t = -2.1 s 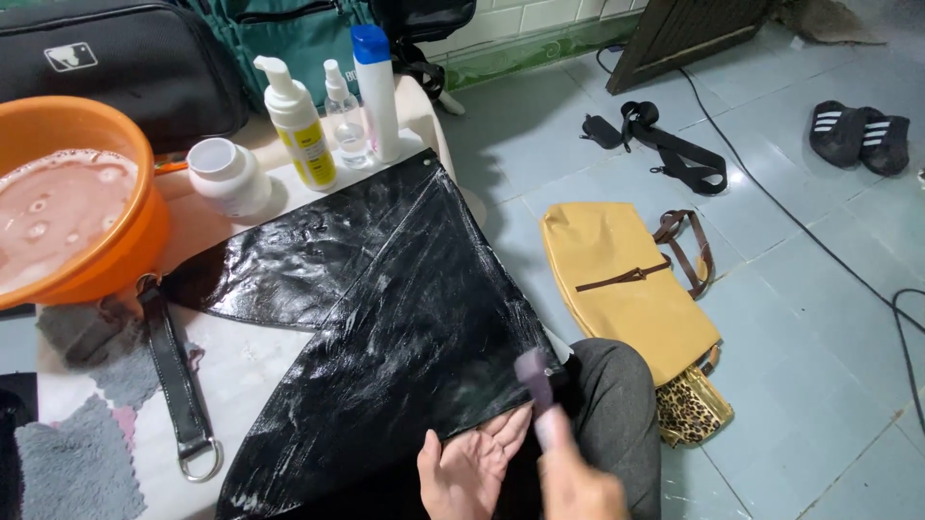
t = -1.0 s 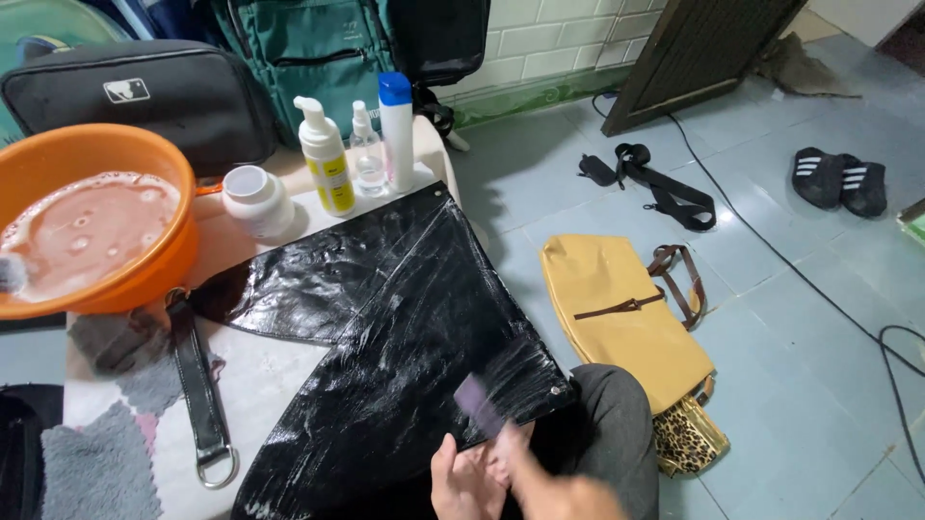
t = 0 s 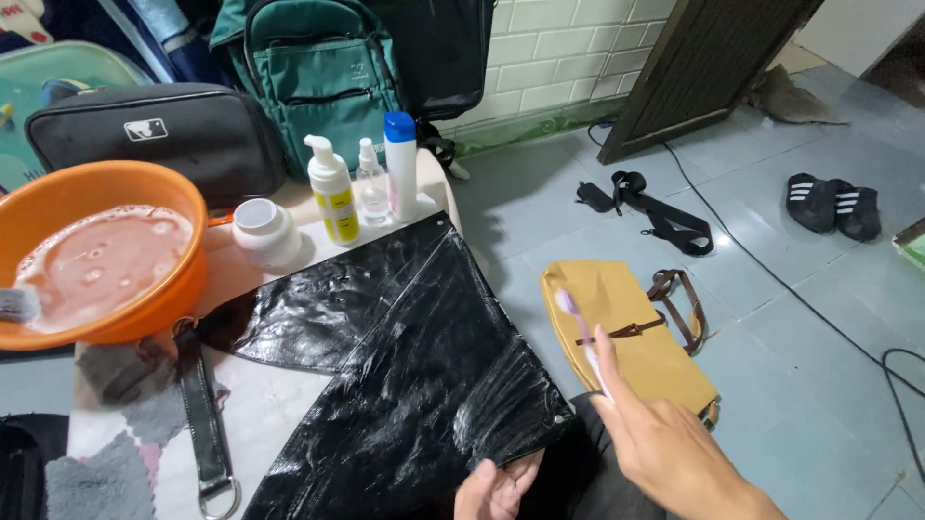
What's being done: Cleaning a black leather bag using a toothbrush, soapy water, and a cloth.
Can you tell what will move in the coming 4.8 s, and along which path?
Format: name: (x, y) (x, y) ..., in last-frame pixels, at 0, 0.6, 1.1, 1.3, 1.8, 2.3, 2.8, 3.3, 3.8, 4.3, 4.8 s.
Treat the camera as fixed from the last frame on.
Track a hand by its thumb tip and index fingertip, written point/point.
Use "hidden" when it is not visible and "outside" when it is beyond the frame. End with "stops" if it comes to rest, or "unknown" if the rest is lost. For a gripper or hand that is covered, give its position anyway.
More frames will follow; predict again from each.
purple and white toothbrush: (587, 344) (493, 275) (506, 302) (532, 363) (508, 282) (502, 355) (506, 300) (499, 306) (507, 425) (500, 472) (543, 439)
glossy black leather bag: (405, 378) (413, 369) (416, 365) (416, 370) (417, 369) (417, 363) (411, 371) (424, 365) (415, 368) (421, 369) (411, 368)
left hand: (489, 468)/(506, 418) (539, 448)/(533, 407) (546, 455)/(517, 401) (531, 463)/(509, 413) (519, 470)/(515, 436) (509, 470)/(506, 440) (496, 470)/(500, 451) (495, 482)/(490, 443) (483, 488)/(487, 452) (433, 491)/(477, 437) (416, 486)/(473, 439)
right hand: (607, 408)/(595, 326) (546, 279)/(519, 282) (558, 305)/(548, 309) (569, 334)/(571, 344) (554, 291)/(542, 292) (558, 336)/(540, 345) (556, 329)/(541, 328) (539, 324)/(518, 313) (580, 418)/(522, 397) (565, 500)/(534, 444) (554, 497)/(558, 464)

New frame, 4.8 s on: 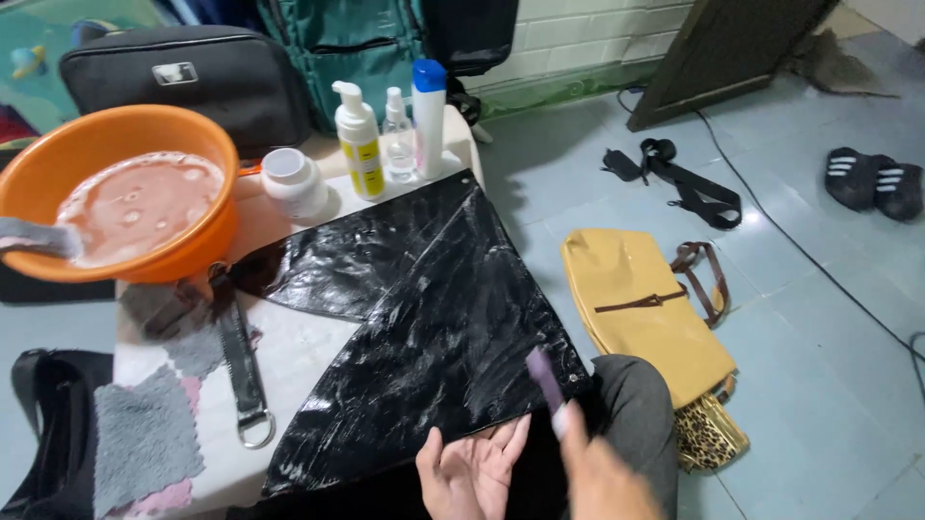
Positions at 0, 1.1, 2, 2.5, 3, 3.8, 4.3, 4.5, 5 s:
purple and white toothbrush: (554, 402) (519, 406) (510, 349) (483, 319) (434, 365) (422, 411) (425, 441) (427, 452) (430, 477)
left hand: (433, 433)/(489, 394) (420, 456)/(477, 415) (401, 474)/(446, 431) (397, 479)/(428, 422) (375, 491)/(416, 436) (322, 498)/(346, 470) (320, 502)/(357, 456) (336, 492)/(363, 463) (355, 489)/(385, 467)
right hand: (563, 456)/(567, 426) (538, 477)/(523, 422) (526, 419)/(512, 366) (516, 386)/(493, 334) (497, 388)/(459, 346) (469, 463)/(442, 411) unknown

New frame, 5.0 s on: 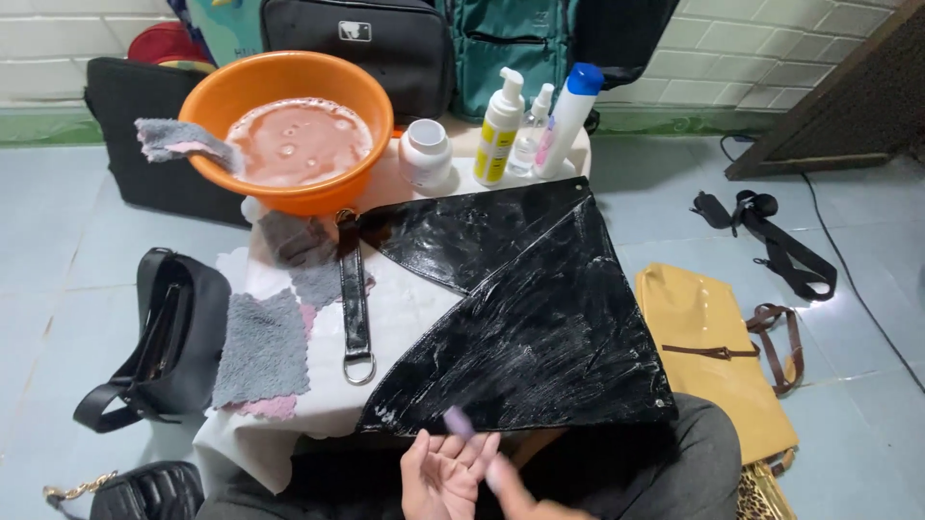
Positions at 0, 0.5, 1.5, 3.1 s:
purple and white toothbrush: (483, 452) (498, 457) (615, 446) (651, 281)
left hand: (422, 441)/(453, 429) (444, 437)/(463, 447) (548, 416)/(574, 422) (677, 418)/(661, 388)
right hand: (522, 466)/(537, 433) (542, 492)/(533, 449) (621, 517)/(618, 467) (706, 300)/(671, 288)

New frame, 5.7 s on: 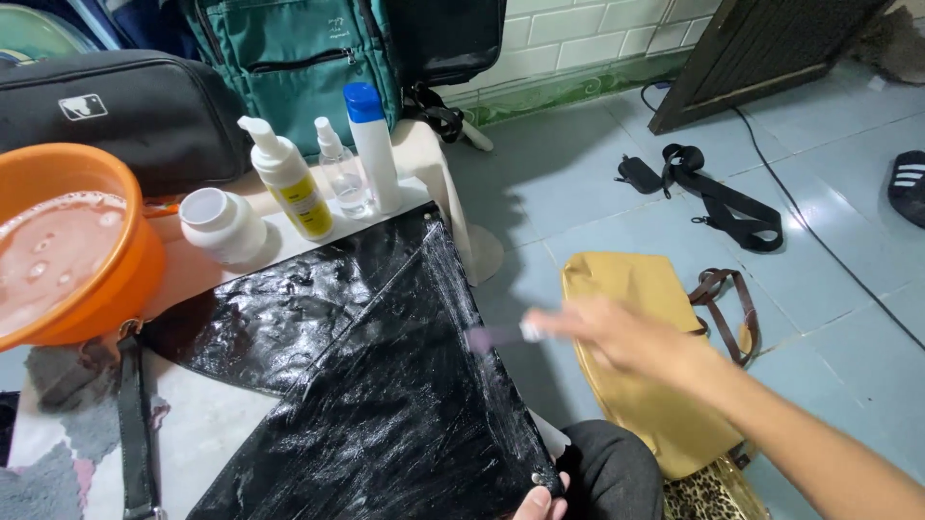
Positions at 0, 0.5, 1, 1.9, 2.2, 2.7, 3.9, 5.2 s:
purple and white toothbrush: (517, 334) (475, 283) (175, 375) (220, 329) (212, 335) (223, 338) (246, 379) (299, 320)
glossy black leather bag: hidden hidden (313, 435) (384, 384) (380, 386) (382, 381) (388, 380) (386, 388)
right hand: (549, 322)/(548, 350) (534, 287)/(485, 280) (239, 397)/(207, 360) (260, 353)/(252, 331) (247, 372)/(248, 345) (248, 351)/(258, 346) (261, 391)/(314, 382) (316, 334)/(364, 327)

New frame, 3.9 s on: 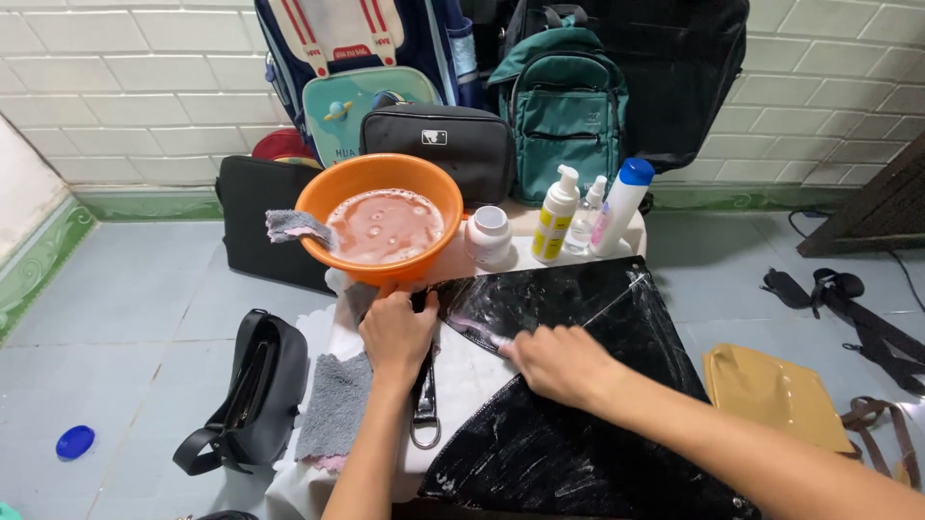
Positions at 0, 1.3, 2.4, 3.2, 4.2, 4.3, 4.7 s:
purple and white toothbrush: (491, 338) (537, 305) (544, 301) (579, 296) (514, 296) (495, 312) (566, 311)
right hand: (511, 347)/(533, 357) (556, 317)/(582, 324) (573, 325)/(568, 327) (609, 318)/(600, 315) (530, 319)/(529, 321) (510, 335)/(507, 335) (589, 334)/(596, 337)

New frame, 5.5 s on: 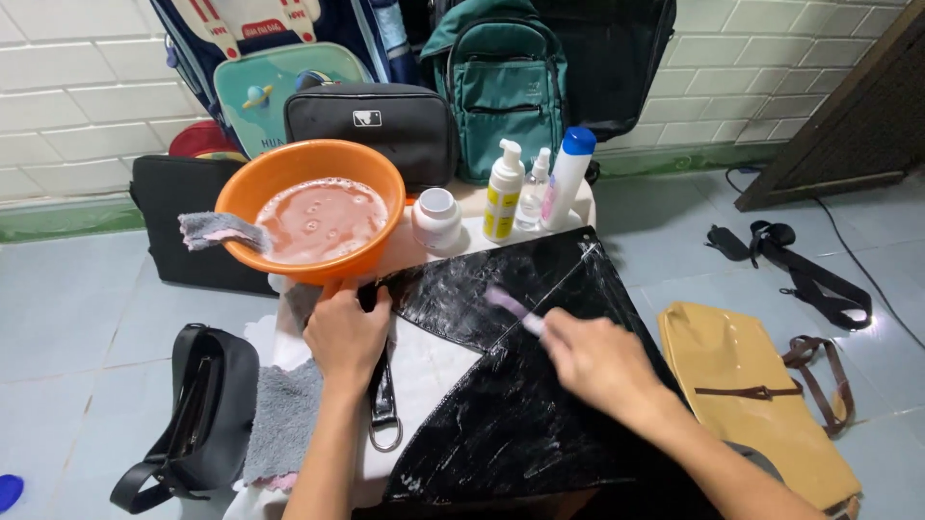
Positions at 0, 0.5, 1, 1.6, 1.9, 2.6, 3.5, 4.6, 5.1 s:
purple and white toothbrush: (525, 316) (519, 336) (523, 362) (514, 363) (542, 343) (567, 311) (610, 251) (568, 267) (542, 268)
right hand: (551, 340)/(558, 341) (545, 359)/(551, 366) (555, 389)/(555, 391) (547, 387)/(549, 389) (571, 373)/(573, 377) (598, 332)/(594, 337) (631, 270)/(627, 262) (587, 291)/(583, 286) (559, 289)/(558, 289)

